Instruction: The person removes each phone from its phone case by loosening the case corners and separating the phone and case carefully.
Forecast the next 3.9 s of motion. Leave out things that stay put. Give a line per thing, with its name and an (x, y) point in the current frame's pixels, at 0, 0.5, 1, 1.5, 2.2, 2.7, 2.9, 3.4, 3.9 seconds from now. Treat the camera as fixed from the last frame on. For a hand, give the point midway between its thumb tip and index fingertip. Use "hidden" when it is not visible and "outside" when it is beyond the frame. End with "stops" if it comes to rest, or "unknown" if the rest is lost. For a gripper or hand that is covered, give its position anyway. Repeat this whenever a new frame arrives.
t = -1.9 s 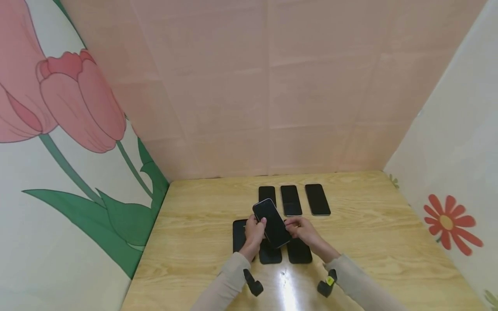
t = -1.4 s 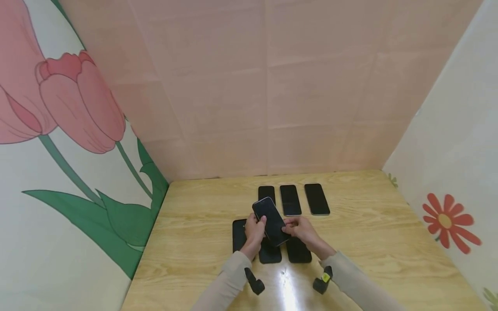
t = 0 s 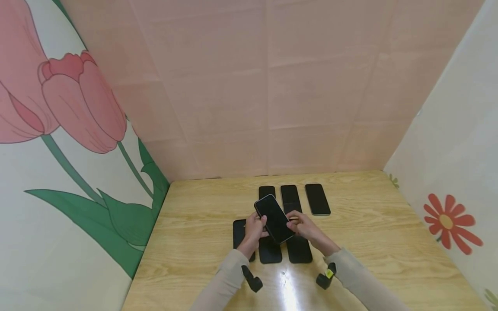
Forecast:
black smartphone: (274, 220) (274, 222) (275, 221) (278, 221) (285, 219) (289, 216) (291, 215) (304, 211) (320, 202)
right hand: (296, 223) (294, 227) (295, 227) (300, 226) (307, 225) (312, 223) (314, 222) (325, 218) (341, 210)

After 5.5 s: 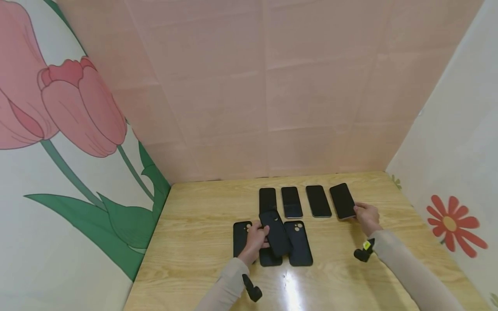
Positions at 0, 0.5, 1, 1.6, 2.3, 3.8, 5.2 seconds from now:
black phone case: (276, 232) (277, 233) (278, 233) (279, 235) (282, 236) (305, 241) hidden
left hand: (278, 225) (279, 226) (279, 226) (278, 226) (281, 227) (307, 232) unknown

